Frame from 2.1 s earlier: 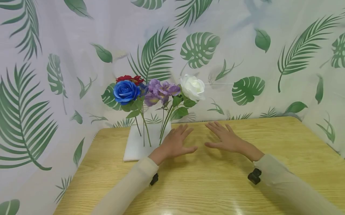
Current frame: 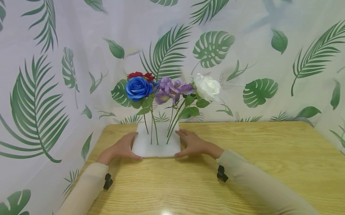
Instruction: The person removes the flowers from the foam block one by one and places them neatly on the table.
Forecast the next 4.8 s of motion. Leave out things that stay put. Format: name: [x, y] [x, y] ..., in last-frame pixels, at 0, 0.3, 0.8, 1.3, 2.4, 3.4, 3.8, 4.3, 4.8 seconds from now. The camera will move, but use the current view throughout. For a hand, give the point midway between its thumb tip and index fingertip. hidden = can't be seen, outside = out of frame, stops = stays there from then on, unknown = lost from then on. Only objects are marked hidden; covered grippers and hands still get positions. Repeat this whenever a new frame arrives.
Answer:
white foam block: [157, 140] [157, 140] [167, 142] [184, 143] [215, 142] [230, 140] stops
red flower with stem: [143, 102] [143, 102] [153, 102] [171, 102] [206, 100] [223, 98] stops
large white rose with stem: [186, 105] [186, 105] [199, 107] [224, 109] [270, 108] [292, 106] stops
left hand: [148, 142] [148, 142] [155, 143] [169, 144] [198, 142] unknown
right hand: [181, 139] [181, 141] [190, 144] [206, 146] [237, 146] [253, 145] stops

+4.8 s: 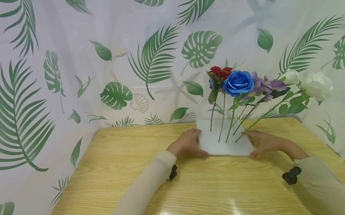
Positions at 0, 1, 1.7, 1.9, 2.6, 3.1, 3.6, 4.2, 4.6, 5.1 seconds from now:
left hand: [207, 139] [208, 138] [218, 126] [221, 125] [214, 115] [215, 114] [215, 115] [216, 112] stops
right hand: [245, 142] [244, 138] [239, 138] stops

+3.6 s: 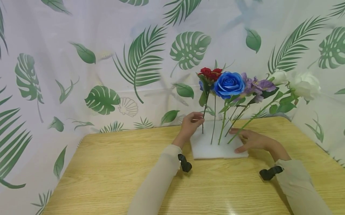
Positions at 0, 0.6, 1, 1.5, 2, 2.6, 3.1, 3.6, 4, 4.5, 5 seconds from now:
left hand: [206, 116] [207, 114] [207, 114] [206, 114] [205, 114] [203, 114] [202, 112] [202, 113] [202, 113] [201, 113] [199, 111]

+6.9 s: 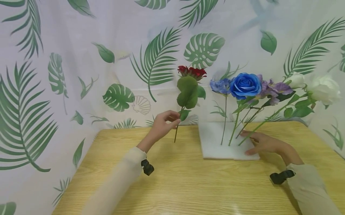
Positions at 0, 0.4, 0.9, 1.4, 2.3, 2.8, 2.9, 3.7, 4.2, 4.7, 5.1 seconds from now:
red flower with stem: [185, 101] [167, 105] [146, 111] [131, 114] [120, 131] [114, 137] [114, 138] [114, 147] stops
left hand: [185, 118] [170, 121] [151, 126] [138, 129] [127, 141] [122, 146] [122, 147] [121, 152] [122, 152] [122, 150] [125, 137]

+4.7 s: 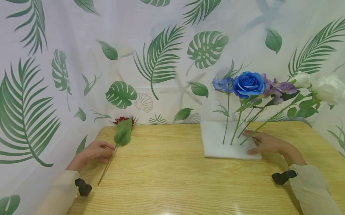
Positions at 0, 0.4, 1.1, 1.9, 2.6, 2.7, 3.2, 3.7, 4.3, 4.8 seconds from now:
left hand: [124, 147] [127, 134] [175, 122] [235, 127] [256, 126] stops

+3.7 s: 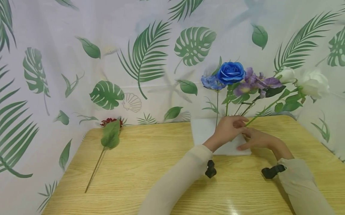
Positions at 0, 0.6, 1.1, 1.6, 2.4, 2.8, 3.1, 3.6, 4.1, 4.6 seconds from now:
large white rose with stem: [278, 100] [275, 99] [272, 97] [275, 96] [267, 94] [257, 96] [245, 95] [221, 99] [189, 102] [163, 107]
left hand: [246, 123] [244, 122] [243, 123] [244, 122] [241, 123] [232, 127] [224, 128] [204, 129] [180, 130] [160, 132]

